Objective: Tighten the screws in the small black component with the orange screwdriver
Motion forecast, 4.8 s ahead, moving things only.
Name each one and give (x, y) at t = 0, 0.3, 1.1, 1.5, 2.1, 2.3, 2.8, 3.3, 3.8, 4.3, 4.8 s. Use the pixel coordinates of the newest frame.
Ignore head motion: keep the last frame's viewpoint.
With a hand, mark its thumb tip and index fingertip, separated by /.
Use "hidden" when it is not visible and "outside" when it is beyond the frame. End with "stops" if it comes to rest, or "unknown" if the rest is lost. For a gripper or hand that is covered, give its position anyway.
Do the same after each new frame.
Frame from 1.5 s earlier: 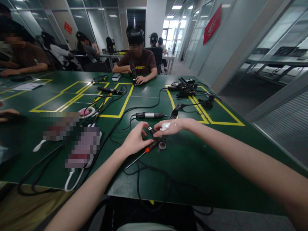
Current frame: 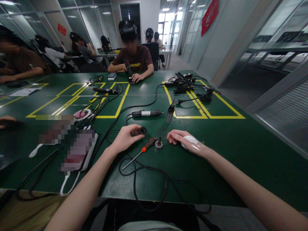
black conical cap: (141, 132) (144, 134) (144, 135) (145, 135) (146, 135) (147, 135) (147, 135) (136, 128) (137, 130) stops
left hand: (144, 136)/(142, 132) (145, 137)/(144, 134) (144, 138)/(147, 135) (145, 137)/(146, 136) (144, 135)/(143, 137) (139, 135)/(138, 137) (144, 135)/(145, 132) (139, 132)/(138, 127) (135, 129)/(135, 128) (141, 138)/(142, 136) (131, 133)/(133, 134)
right hand: (169, 133)/(168, 140) (169, 135)/(168, 141) (168, 136)/(167, 142) (168, 136)/(167, 142) (168, 136)/(167, 142) (168, 136)/(167, 142) (168, 136)/(167, 142) (168, 136)/(167, 142) (168, 136)/(167, 142) (166, 140)/(164, 140) (162, 143)/(159, 140)

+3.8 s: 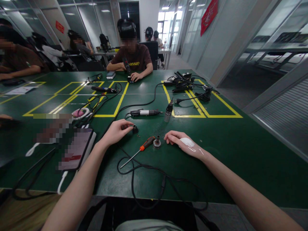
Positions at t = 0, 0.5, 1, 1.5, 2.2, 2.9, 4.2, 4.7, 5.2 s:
round metal gear with shaft: (157, 142) (157, 142) (157, 142) (153, 147) (123, 126) (127, 126) stops
small black cylindrical motor component: (169, 110) (169, 110) (169, 110) (169, 110) (169, 110) (169, 110) (164, 110) (137, 128) (163, 131)
left hand: (133, 127)/(133, 127) (139, 137)/(141, 135) (129, 132)/(131, 133) (154, 152)/(155, 145) (127, 129)/(123, 130) (131, 128)/(127, 125) (169, 113)/(165, 113) (144, 131)/(141, 129) (166, 136)/(165, 128)
right hand: (166, 135)/(165, 141) (164, 139)/(162, 139) (160, 142)/(157, 139) (164, 143)/(157, 140) (164, 138)/(160, 139) (163, 139)/(160, 141) (160, 141)/(159, 142) (158, 147)/(155, 145) (161, 144)/(160, 141)

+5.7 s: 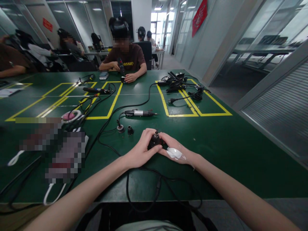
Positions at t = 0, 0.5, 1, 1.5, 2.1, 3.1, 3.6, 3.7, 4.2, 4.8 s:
orange and black screwdriver: (136, 150) (136, 150) (136, 150) (136, 150) (136, 150) (136, 150) (123, 114) (128, 104) (139, 96) (145, 108)
small black cylindrical motor component: (155, 140) (155, 140) (154, 139) (155, 140) (154, 142) (155, 142) (154, 140) (154, 138) (157, 133) (156, 134)
left hand: (160, 146)/(160, 141) (154, 142)/(156, 138) (154, 144)/(156, 141) (154, 145)/(157, 140) (150, 145)/(153, 139) (138, 152)/(135, 154) (127, 114)/(127, 115) (135, 104)/(132, 105) (145, 98)/(140, 98) (150, 112)/(142, 104)

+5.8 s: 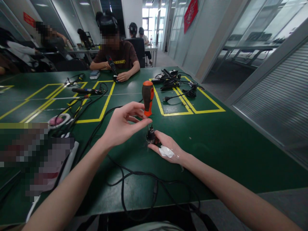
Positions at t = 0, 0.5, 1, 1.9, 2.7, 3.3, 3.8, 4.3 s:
orange and black screwdriver: (148, 114) (149, 116) (153, 116) (148, 115) (152, 118) (149, 117) (152, 118) (151, 120)
left hand: (152, 123)/(147, 111) (152, 128)/(150, 125) (156, 129)/(151, 125) (152, 129)/(148, 125) (152, 130)/(151, 128) (153, 133)/(148, 128) (153, 134)/(152, 129) (152, 133)/(151, 126)
right hand: (149, 145)/(149, 141) (149, 146)/(150, 140) (150, 145)/(151, 140) (151, 143)/(151, 136) stops

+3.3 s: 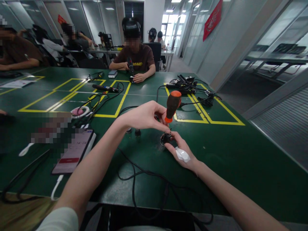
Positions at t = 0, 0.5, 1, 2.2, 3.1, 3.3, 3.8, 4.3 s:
left hand: (171, 135)/(166, 129) (170, 136)/(170, 131) (169, 135)/(169, 128) (170, 122)/(169, 112) (179, 112)/(186, 85) (175, 114)/(187, 78) (175, 113)/(192, 85) (174, 108)/(190, 88)

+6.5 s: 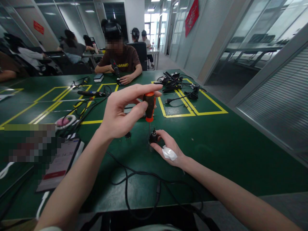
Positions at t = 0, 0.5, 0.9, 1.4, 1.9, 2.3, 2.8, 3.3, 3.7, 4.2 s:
orange and black screwdriver: (150, 119) (150, 121) (150, 120) (147, 115) (149, 114) (151, 113) stops
left hand: (151, 104)/(163, 90) (157, 107)/(166, 92) (153, 111)/(168, 91) (149, 103)/(158, 86) (150, 107)/(159, 83) (152, 108)/(159, 83) (151, 108)/(162, 85) (152, 108)/(160, 87) (155, 108)/(160, 86) (157, 109)/(159, 87)

